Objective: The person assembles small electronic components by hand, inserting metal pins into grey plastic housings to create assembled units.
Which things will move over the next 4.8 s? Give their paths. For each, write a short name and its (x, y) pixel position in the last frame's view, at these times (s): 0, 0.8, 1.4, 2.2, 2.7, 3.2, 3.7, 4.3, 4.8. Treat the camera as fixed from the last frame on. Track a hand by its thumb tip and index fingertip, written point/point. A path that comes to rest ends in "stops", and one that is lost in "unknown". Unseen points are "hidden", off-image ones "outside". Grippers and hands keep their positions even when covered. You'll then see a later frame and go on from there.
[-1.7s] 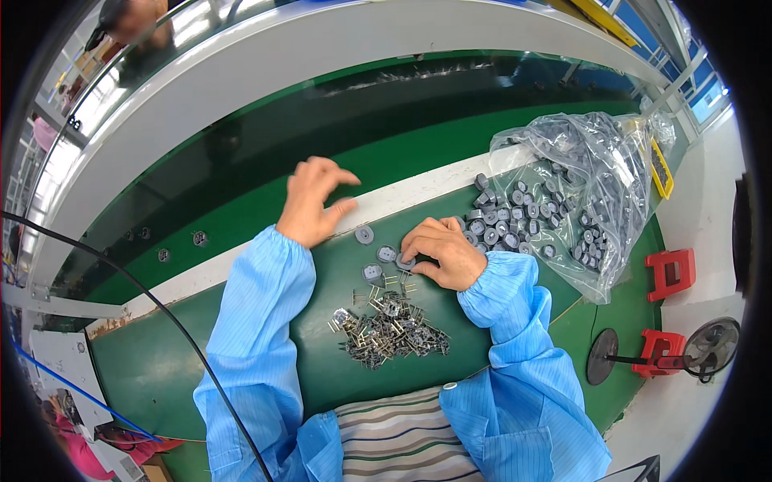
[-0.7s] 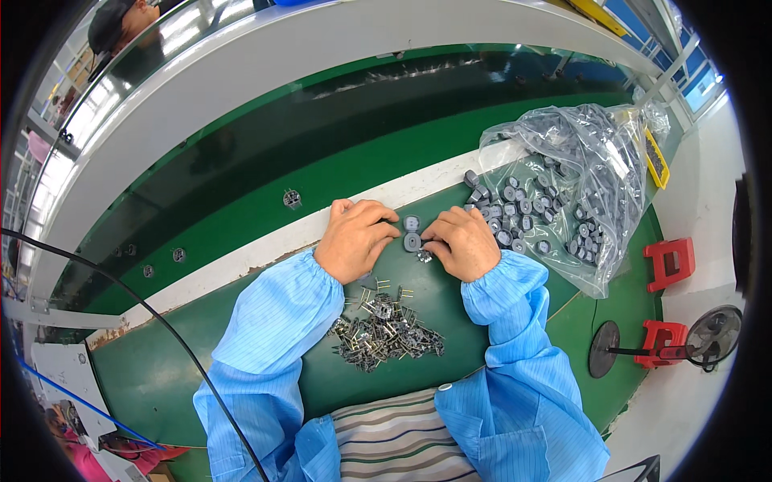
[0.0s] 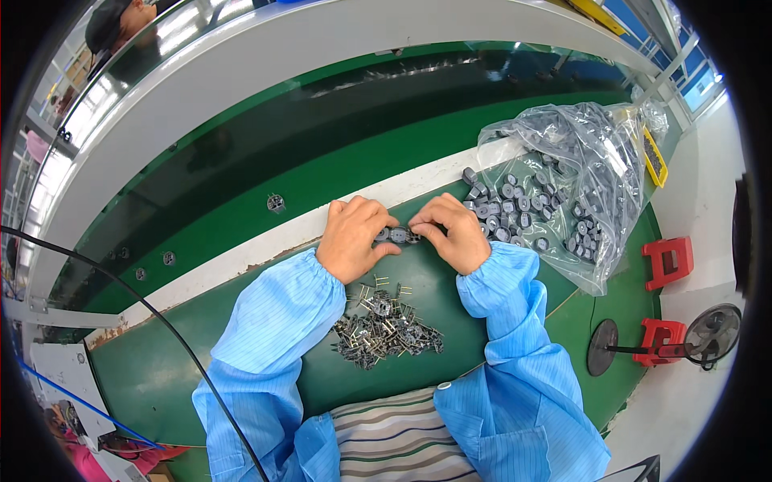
grey round plastic housing: (399, 235) (391, 239) (388, 236) (274, 201) stops
two-pin metal insert: (414, 237) (387, 240) (380, 237) (274, 200) stops
left hand: (396, 250)/(393, 228) (398, 253)/(395, 232) (394, 244)/(393, 223) (363, 250)/(371, 226) (355, 247)/(373, 220) (363, 277)/(362, 255) (380, 277)/(373, 256) (381, 277)/(374, 256) (376, 273)/(373, 252)
right hand: (413, 235)/(415, 229) (404, 236)/(412, 231) (410, 242)/(413, 234) (412, 249)/(403, 239) (411, 247)/(409, 236) (400, 261)/(402, 254) (382, 258)/(388, 253) (384, 259)/(387, 253) (390, 265)/(387, 250)

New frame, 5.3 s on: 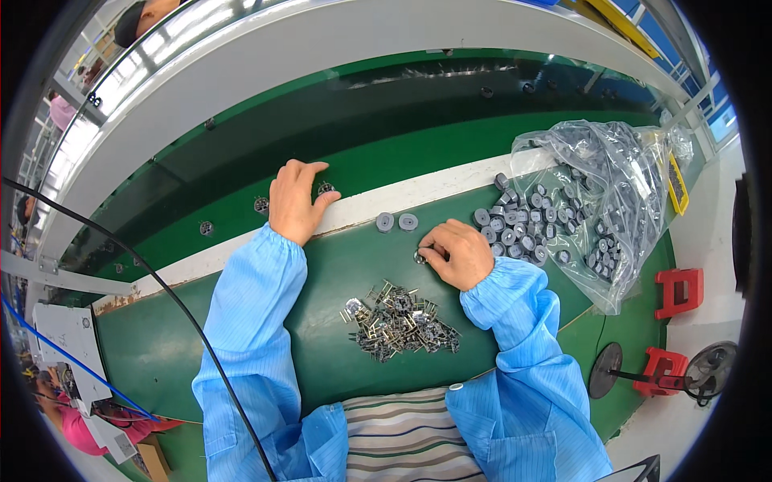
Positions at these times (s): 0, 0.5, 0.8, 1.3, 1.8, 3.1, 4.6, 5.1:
grey round plastic housing: (326, 189) (302, 200) stops
grey round plastic housing: (408, 222) (400, 233) (400, 238) (402, 247) (404, 251) (332, 190) (282, 203) (282, 203)
grey round plastic housing: (385, 222) (383, 238) hidden hidden hidden (369, 247) (382, 243) (394, 249)
two-pin metal insert: (420, 257) (417, 266) (426, 252) (426, 246) (411, 255) (329, 190) (282, 202) (282, 202)
left hand: (336, 195)/(328, 171) (403, 247)/(405, 225) (408, 250)/(408, 238) (406, 261)/(406, 231) (412, 271)/(401, 244) (349, 198)/(337, 185) (394, 258)/(388, 228) (401, 263)/(391, 240)
right hand: (423, 254)/(425, 245) (428, 261)/(429, 254) (431, 247)/(438, 241) (433, 237)/(435, 235) (416, 248)/(422, 242) (400, 305)/(401, 291) (421, 247)/(428, 242) (407, 245)/(412, 240)

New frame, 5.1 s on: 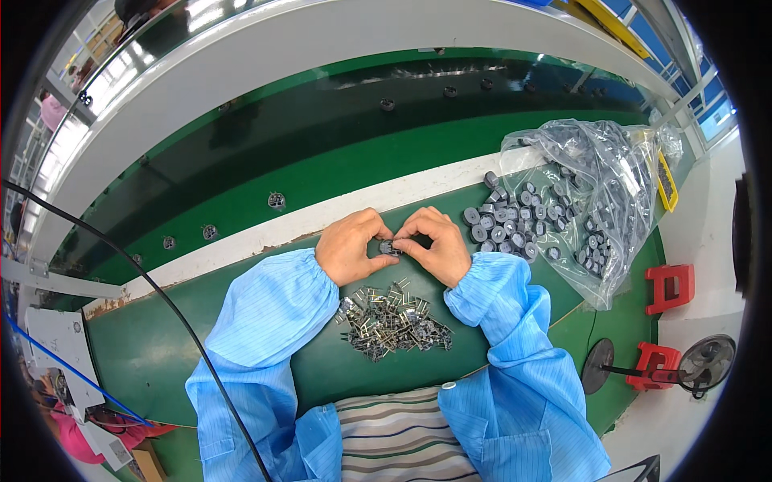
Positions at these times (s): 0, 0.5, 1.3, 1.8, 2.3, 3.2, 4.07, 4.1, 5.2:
grey round plastic housing: (387, 247) (387, 246) (194, 251) stops
grey round plastic housing: hidden hidden hidden (392, 236) (389, 245) (373, 256) (378, 264) (377, 264) hidden
grey round plastic housing: hidden hidden hidden (366, 230) (371, 236) (370, 246) (382, 252) (381, 253) (359, 257)
grey round plastic housing: hidden hidden (445, 214) (419, 231) (412, 229) (407, 215) stops
left hand: (393, 262)/(382, 238) (392, 260)/(385, 240) (392, 245)/(405, 205) (376, 237)/(384, 215) (380, 246)/(383, 225) (389, 257)/(391, 234) (402, 267)/(395, 244) (401, 267)/(395, 244) (332, 215)/(327, 182)
right hand: (399, 244)/(404, 238) (396, 247)/(399, 239) (408, 275)/(401, 231) (421, 276)/(411, 268) (401, 249)/(410, 233) (410, 287)/(403, 277) (405, 245)/(411, 239) (405, 244)/(411, 239) (420, 253)/(404, 245)

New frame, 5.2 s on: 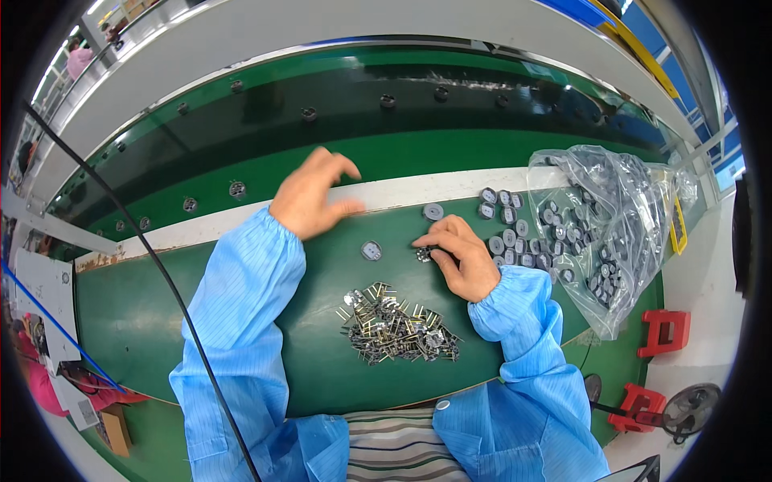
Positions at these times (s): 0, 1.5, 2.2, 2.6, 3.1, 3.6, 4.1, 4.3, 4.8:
grey round plastic housing: (372, 251) (401, 253) (339, 175) (332, 168) (294, 175) stops
grey round plastic housing: (433, 212) (433, 212) (433, 212) (433, 212) (418, 221) (404, 230) (419, 246) stops
left hand: (350, 203)/(350, 168) (403, 266)/(398, 242) (337, 185)/(329, 170) (339, 180)/(342, 158) (418, 233)/(422, 220) (404, 233)/(416, 215) (415, 262)/(425, 227) stops
right hand: (435, 255)/(421, 244) (410, 249)/(414, 242) (407, 273)/(414, 270) (431, 265)/(437, 255) (417, 268)/(424, 257) (428, 254)/(431, 248) (428, 242)/(436, 236) (429, 242)/(434, 235) (425, 247)/(429, 232)

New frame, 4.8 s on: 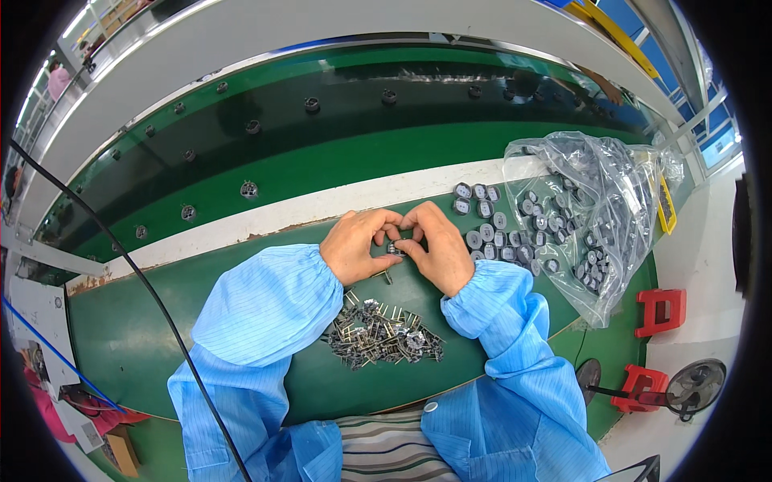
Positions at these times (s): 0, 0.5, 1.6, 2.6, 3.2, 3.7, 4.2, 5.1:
grey round plastic housing: (393, 247) (313, 173) (172, 213) stops
grey round plastic housing: hidden hidden (385, 238) (380, 243) (320, 188) (215, 193) stops
grey round plastic housing: hidden hidden (368, 237) (375, 246) (376, 249) (376, 249) (377, 230) (392, 244)
left hand: (393, 265)/(400, 225) (314, 183)/(307, 153) (388, 258)/(386, 229) (394, 262)/(389, 240) (350, 197)/(345, 176) (366, 261)/(387, 239) (383, 251)/(384, 223) (390, 257)/(387, 234)
right hand: (403, 247)/(405, 231) (456, 215)/(451, 190) (408, 261)/(409, 254) (402, 246)/(412, 239) (430, 345)/(403, 305) (407, 322)/(410, 307) (417, 247)/(409, 240) (411, 244)/(412, 237)

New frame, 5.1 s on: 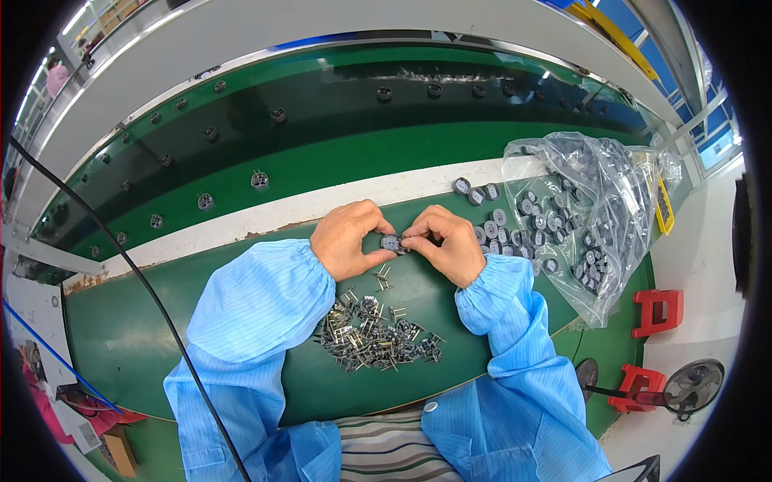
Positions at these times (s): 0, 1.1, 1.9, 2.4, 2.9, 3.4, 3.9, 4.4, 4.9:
grey round plastic housing: (391, 243) (352, 198) (220, 193) stops
grey round plastic housing: hidden hidden (396, 236) (391, 241) (387, 242) (389, 242) (385, 238) (291, 171) (280, 175)
grey round plastic housing: hidden hidden (377, 236) (371, 241) (371, 241) (371, 243) (355, 247) (337, 252) (375, 245)
two-pin metal insert: hidden hidden hidden (409, 239) (395, 243) (392, 243) (385, 237) (291, 170) (280, 174)
left hand: (388, 256)/(386, 233) (359, 212)/(356, 195) (377, 251)/(378, 227) (388, 258)/(385, 236) (389, 258)/(385, 236) (390, 259)/(384, 237) (384, 251)/(382, 230) (301, 174)/(286, 153) (384, 264)/(378, 236)
right hand: (410, 244)/(411, 236) (461, 198)/(463, 174) (407, 249)/(412, 245) (418, 235)/(422, 229) (400, 238)/(404, 234) (399, 239)/(402, 232) (398, 254)/(407, 241) (402, 251)/(409, 245) (404, 245)/(408, 238)

